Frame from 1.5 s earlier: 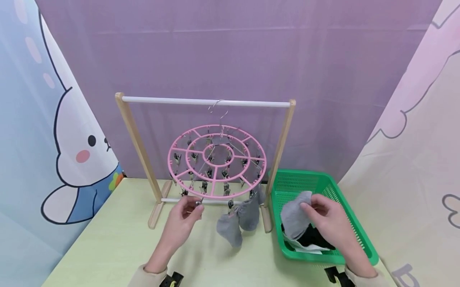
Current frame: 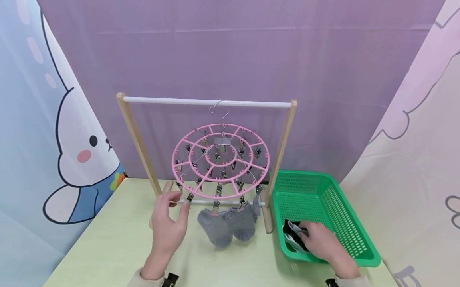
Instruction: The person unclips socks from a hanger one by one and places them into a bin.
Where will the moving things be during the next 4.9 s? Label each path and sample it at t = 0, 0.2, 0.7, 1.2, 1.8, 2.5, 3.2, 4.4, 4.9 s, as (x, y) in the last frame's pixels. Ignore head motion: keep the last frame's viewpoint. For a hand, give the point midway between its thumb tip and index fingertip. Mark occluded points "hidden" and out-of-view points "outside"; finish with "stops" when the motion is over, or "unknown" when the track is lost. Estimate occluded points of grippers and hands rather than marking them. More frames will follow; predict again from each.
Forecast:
gray sock: (298, 230) (297, 230) (296, 230) (294, 229) (321, 239) stops
gray sock: (215, 228) (215, 228) (215, 228) (220, 239) (219, 239) (226, 244) (228, 254) (230, 256) (249, 251)
left hand: (184, 198) (196, 203) (216, 206) (218, 206) (216, 207) (218, 208) (219, 209) (218, 209) (210, 204)
right hand: (297, 236) (295, 232) (295, 231) (291, 226) (274, 219) (240, 226) (225, 238) (229, 251) (250, 244)

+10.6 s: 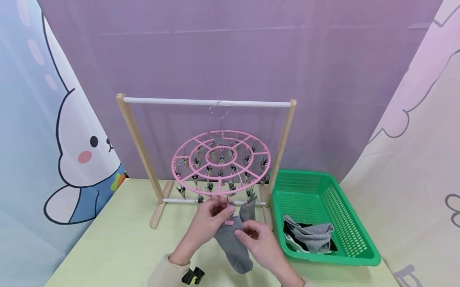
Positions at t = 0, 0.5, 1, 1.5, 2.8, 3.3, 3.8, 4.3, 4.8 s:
gray sock: (234, 246) (233, 248) (244, 254) (271, 245) (314, 203) (294, 227) (318, 228) stops
gray sock: (248, 211) (248, 211) (248, 211) (248, 211) (248, 211) (248, 211) (248, 211) (248, 211) (233, 225)
left hand: (232, 208) (231, 212) (225, 209) (218, 206) (205, 198) stops
right hand: (234, 234) (233, 237) (244, 244) (275, 232) (315, 205) (292, 230) (272, 207) (241, 213) (232, 221)

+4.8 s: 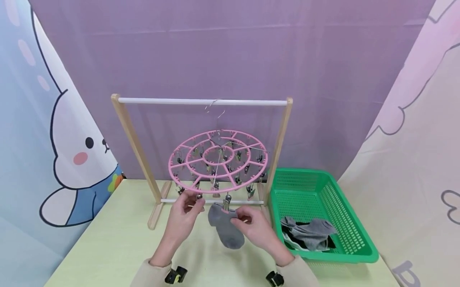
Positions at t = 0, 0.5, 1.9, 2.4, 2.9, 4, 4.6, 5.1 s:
gray sock: (226, 227) (227, 229) (224, 235) (228, 242) (258, 232) (308, 195) (291, 230) (289, 229)
left hand: (202, 198) (190, 199) (225, 205) (217, 201) (210, 200) (206, 199) (208, 200) (205, 210)
right hand: (230, 221) (228, 223) (228, 228) (232, 237) (271, 226) (313, 202) (296, 240) (296, 233)

